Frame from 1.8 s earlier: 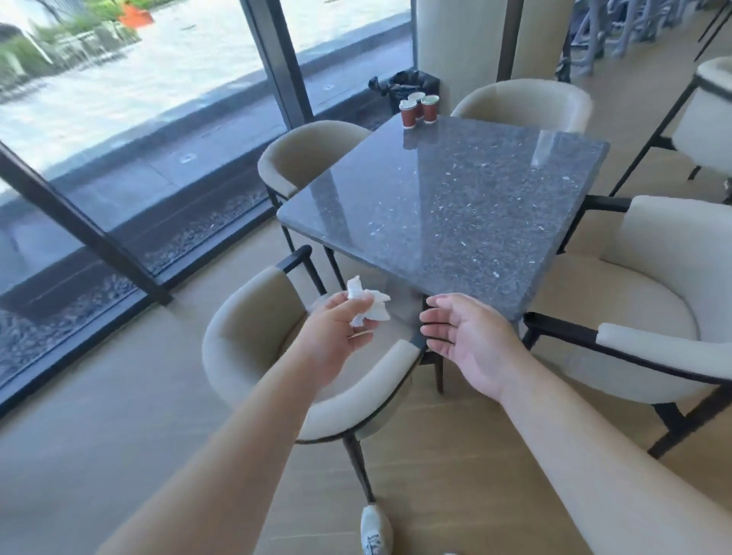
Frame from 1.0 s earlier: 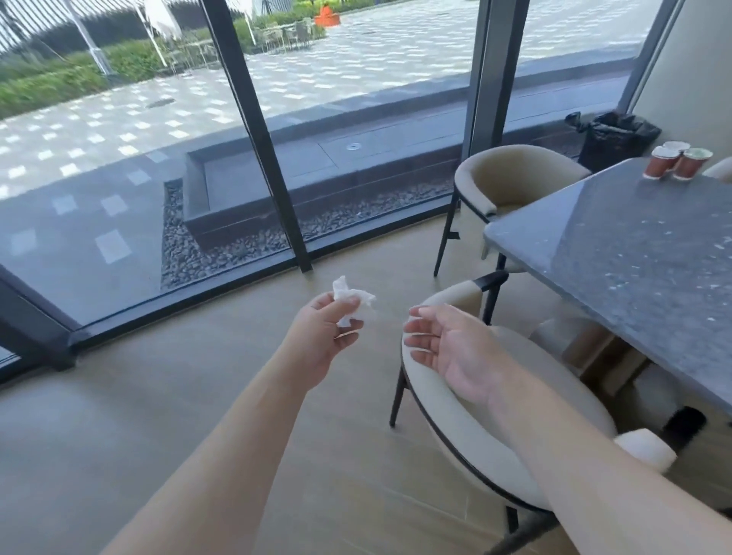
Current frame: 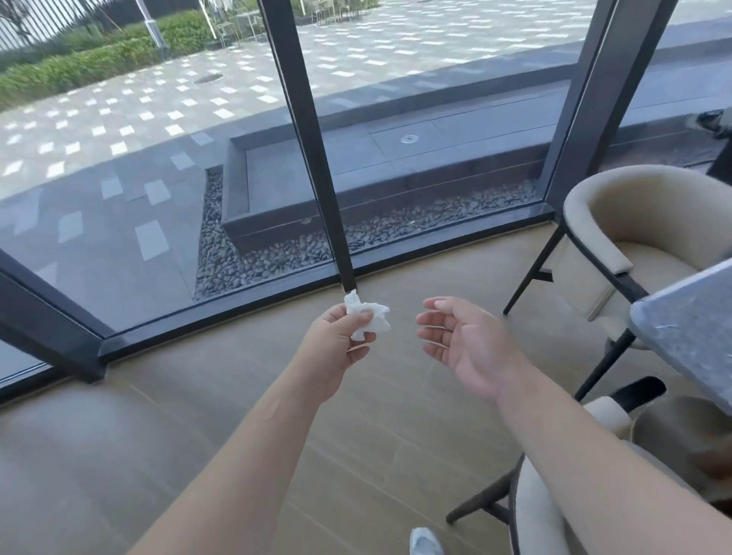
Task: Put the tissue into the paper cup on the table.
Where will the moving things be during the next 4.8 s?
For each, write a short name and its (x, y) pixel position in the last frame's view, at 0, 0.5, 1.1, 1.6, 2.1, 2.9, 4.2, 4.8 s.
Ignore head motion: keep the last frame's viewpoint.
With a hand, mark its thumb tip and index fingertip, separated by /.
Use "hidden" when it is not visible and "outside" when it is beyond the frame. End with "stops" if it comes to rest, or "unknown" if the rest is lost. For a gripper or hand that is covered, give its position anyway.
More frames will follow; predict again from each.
crumpled white tissue: (366, 316) (352, 232) (345, 152) (388, 128) (450, 85) (528, 44) outside outside
left hand: (370, 315)/(373, 308) (353, 225)/(356, 221) (339, 142)/(344, 141) (387, 116)/(393, 122) (454, 73)/(456, 79) (527, 32)/(532, 39) outside outside
right hand: (435, 305)/(423, 305) (402, 212)/(394, 212) (374, 135)/(370, 137) (417, 113)/(413, 113) (479, 70)/(476, 70) (545, 33)/(542, 31) outside outside

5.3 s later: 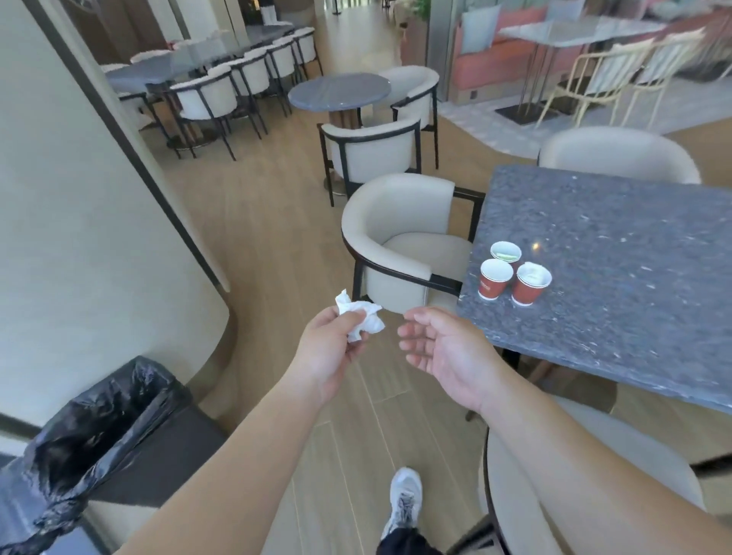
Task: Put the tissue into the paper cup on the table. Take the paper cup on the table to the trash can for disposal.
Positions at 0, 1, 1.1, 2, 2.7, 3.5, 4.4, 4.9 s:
crumpled white tissue: (360, 316) (494, 250) (495, 254) (496, 268) (498, 271) (483, 244) (363, 244) (211, 279)
red paper cup with plain pale interior: (494, 278) (494, 278) (494, 278) (494, 278) (496, 280) (482, 252) (365, 249) (218, 282)
red paper cup with green contents: (506, 255) (506, 255) (506, 255) (506, 255) (505, 257) (478, 225) (349, 224) (194, 262)
red paper cup with white contents: (531, 284) (531, 284) (531, 284) (531, 284) (532, 282) (514, 238) (384, 223) (231, 251)
left hand: (364, 314)/(365, 312) (497, 242)/(499, 241) (499, 246)/(499, 244) (503, 257)/(506, 255) (494, 264)/(491, 261) (478, 238)/(472, 237) (350, 247)/(348, 239) (199, 281)/(193, 280)
right hand: (411, 317)/(403, 317) (540, 244)/(534, 245) (539, 248)/(533, 250) (515, 269)/(524, 272) (516, 273)/(518, 276) (498, 251)/(503, 244) (377, 247)/(378, 235) (221, 265)/(223, 264)

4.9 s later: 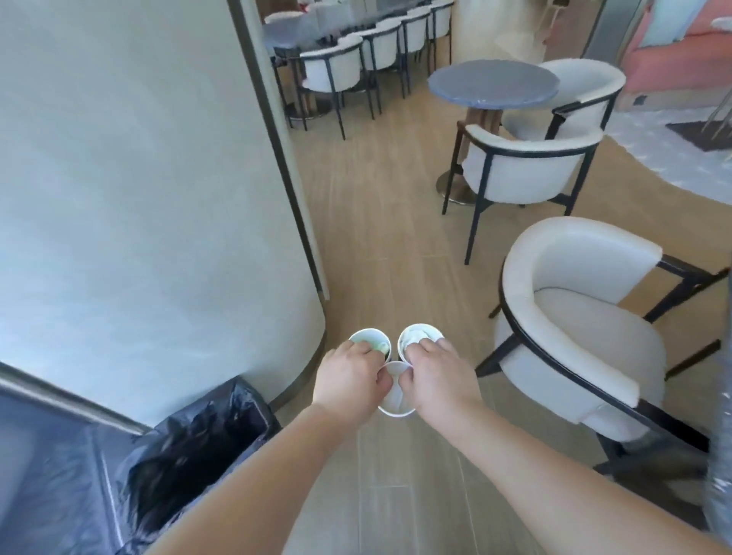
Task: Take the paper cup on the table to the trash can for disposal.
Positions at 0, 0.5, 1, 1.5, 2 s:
crumpled white tissue: (395, 391) (211, 417) (142, 427) (130, 418) hidden
red paper cup with plain pale interior: (396, 389) (215, 414) (147, 426) (135, 420) (128, 445)
red paper cup with green contents: (369, 348) (176, 384) (96, 414) (85, 410) (118, 443)
red paper cup with white contents: (420, 344) (229, 361) (149, 375) (133, 373) (135, 430)
left hand: (376, 386)/(370, 387) (190, 414)/(182, 421) (117, 434)/(105, 445) (109, 418)/(96, 433) (79, 434)/(88, 433)
right hand: (408, 370)/(410, 367) (216, 388)/(224, 386) (142, 399)/(149, 395) (125, 389)/(129, 388) (123, 394)/(131, 392)

